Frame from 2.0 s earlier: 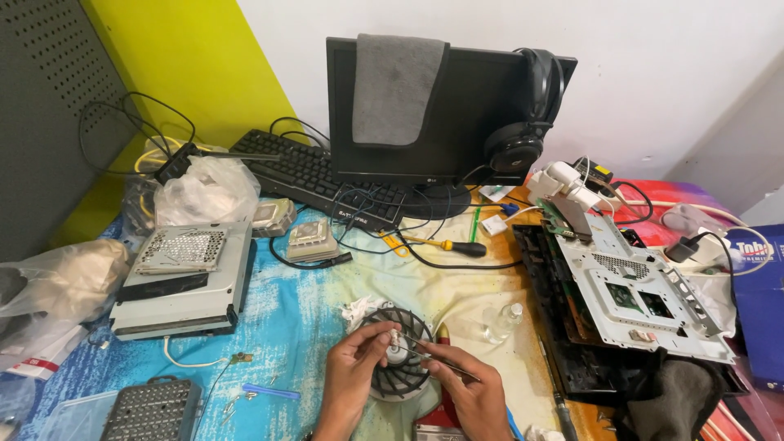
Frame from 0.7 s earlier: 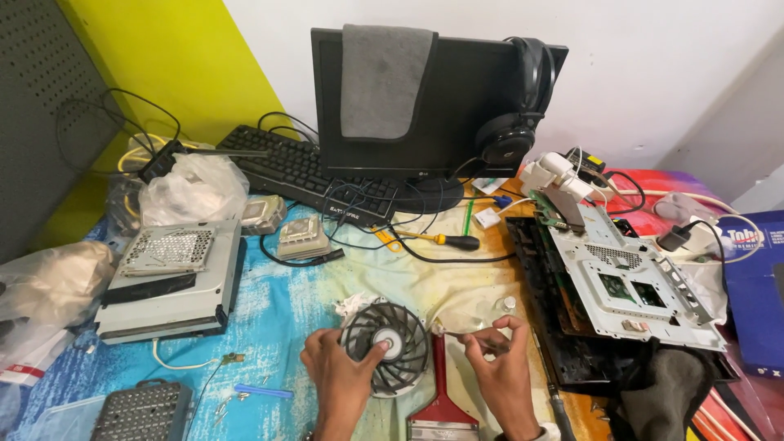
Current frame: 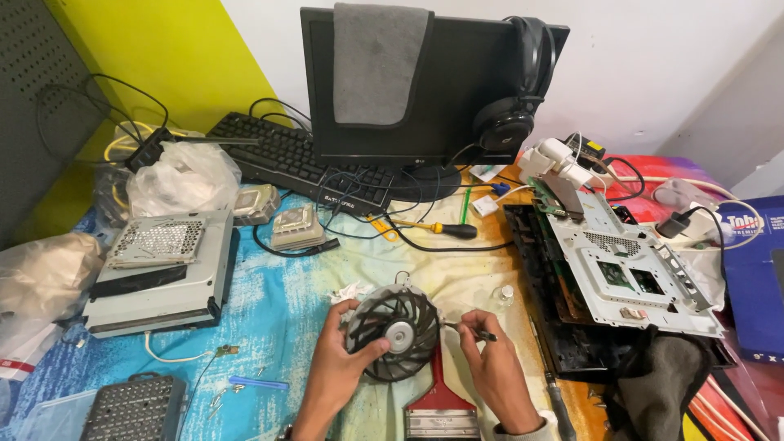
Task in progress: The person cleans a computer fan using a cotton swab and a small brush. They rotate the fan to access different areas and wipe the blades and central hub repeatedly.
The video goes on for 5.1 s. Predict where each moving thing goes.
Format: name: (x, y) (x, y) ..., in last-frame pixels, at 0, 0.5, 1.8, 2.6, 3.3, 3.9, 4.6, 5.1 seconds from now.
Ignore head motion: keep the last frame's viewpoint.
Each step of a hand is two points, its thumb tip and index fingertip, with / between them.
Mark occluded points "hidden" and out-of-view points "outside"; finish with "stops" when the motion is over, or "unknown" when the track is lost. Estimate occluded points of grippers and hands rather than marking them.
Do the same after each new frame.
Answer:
round black computer fan: (394, 333) (373, 312) (397, 318) (391, 315) (386, 313) (386, 313) (384, 313) (367, 305)
metal tweezers: (470, 331) (454, 335) (421, 335) (423, 337) (431, 338) (429, 333) (437, 336) (474, 320)
small cotton wad: (437, 322) (412, 317) hidden hidden (399, 329) hidden hidden (420, 312)
left hand: (389, 341)/(361, 306) (368, 324)/(347, 300) (402, 331)/(393, 302) (394, 327)/(385, 299) (387, 326)/(377, 298) (387, 328)/(378, 297) (381, 323)/(369, 296) (348, 314)/(340, 294)
right hand: (462, 329)/(463, 324) (443, 334)/(432, 322) (418, 348)/(407, 333) (418, 341)/(411, 328) (422, 335)/(411, 334) (420, 331)/(412, 324) (423, 333)/(408, 333) (467, 317)/(452, 322)

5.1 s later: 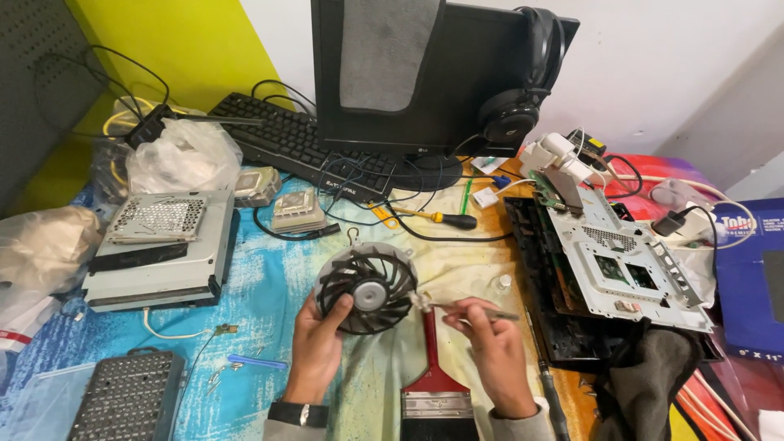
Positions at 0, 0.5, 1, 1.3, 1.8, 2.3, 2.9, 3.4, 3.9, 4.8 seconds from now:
round black computer fan: (368, 292) (369, 302) (374, 307) (378, 310) (381, 310) (361, 297) (368, 299) (378, 302) (377, 301) (364, 295)
metal tweezers: (474, 310) (485, 312) (471, 319) (465, 319) (462, 320) (470, 320) (466, 317) (462, 322) (462, 317) (455, 322)
small cotton wad: (420, 300) (432, 320) (426, 325) (422, 329) (414, 335) (422, 319) (421, 312) (421, 315) (421, 310) hidden
left hand: (348, 300)/(341, 280) (346, 306)/(347, 290) (352, 307)/(352, 289) (356, 306)/(353, 296) (363, 307)/(361, 292) (343, 297)/(336, 278) (352, 299)/(345, 283) (367, 305)/(362, 292) (366, 304)/(358, 288) (339, 297)/(335, 281)
right hand: (467, 307)/(452, 311) (484, 303)/(462, 313) (459, 314)/(438, 320) (448, 317)/(430, 328) (453, 312)/(438, 331) (470, 310)/(450, 320) (464, 308)/(443, 317) (452, 313)/(432, 322) (457, 309)/(436, 314) (449, 313)/(430, 326)

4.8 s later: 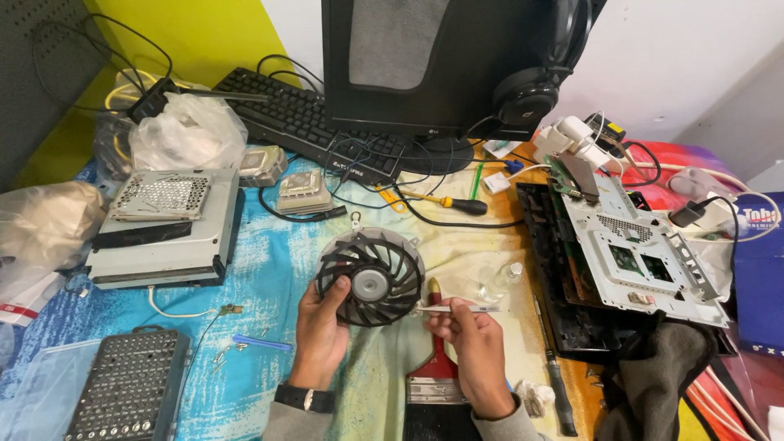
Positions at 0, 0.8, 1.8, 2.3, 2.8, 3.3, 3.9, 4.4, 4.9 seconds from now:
round black computer fan: (370, 279) (373, 283) (387, 349) (387, 351) (387, 351) (387, 351) (387, 351) (388, 353) (385, 328)
metal tweezers: (463, 309) (456, 311) (482, 301) (468, 298) (470, 303) hidden hidden hidden hidden
crumpled white tissue: (348, 266) (348, 266) (348, 266) (348, 266) (353, 272) (403, 302) (430, 309) (427, 310) (442, 311)
left hand: (345, 281)/(340, 264) (348, 284)/(343, 271) (386, 310)/(377, 295) (371, 296)/(360, 295) (353, 293)/(353, 281) (388, 302)/(398, 289) (394, 307)/(381, 290) (401, 330)/(367, 307) (397, 325)/(364, 296)
right hand: (457, 300)/(437, 312) (443, 303)/(420, 320) (483, 293)/(471, 299) (461, 300)/(455, 290) (460, 300)/(463, 291) (430, 320)/(438, 305) (443, 314)/(439, 303) (428, 328)/(426, 310) (438, 317)/(437, 303)

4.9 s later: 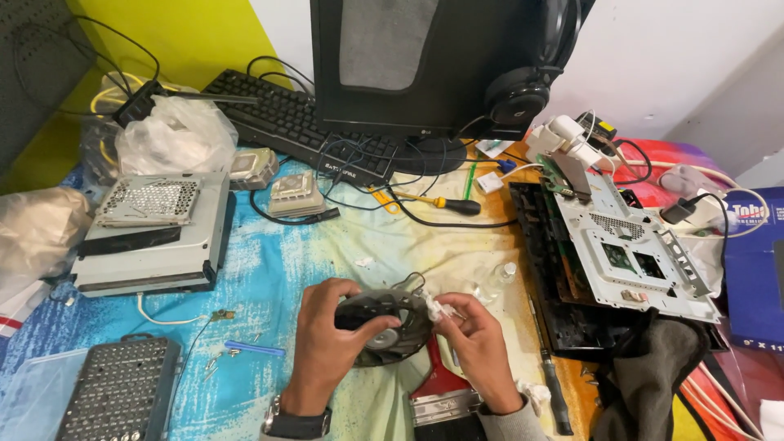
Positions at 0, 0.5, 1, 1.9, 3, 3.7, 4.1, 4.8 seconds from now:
round black computer fan: (382, 327) (388, 314) (409, 278) (384, 259) (356, 248) (386, 273) (392, 294) (404, 284)
crumpled white tissue: (439, 309) (438, 298) (474, 287) (429, 312) (447, 315) (449, 311) (456, 310) (437, 311)
left hand: (394, 324)/(360, 295) (367, 291)/(338, 261) (379, 301)/(372, 272) (366, 293)/(360, 265) (341, 283)/(325, 258) (403, 311)/(387, 277) (404, 319)/(393, 286) (413, 318)/(409, 291)
right hand: (435, 315)/(434, 302) (437, 308)/(438, 300) (471, 300)/(479, 290) (420, 321)/(421, 296) (447, 310)/(433, 303) (442, 307)/(437, 299) (446, 306)/(444, 296) (431, 315)/(437, 294)

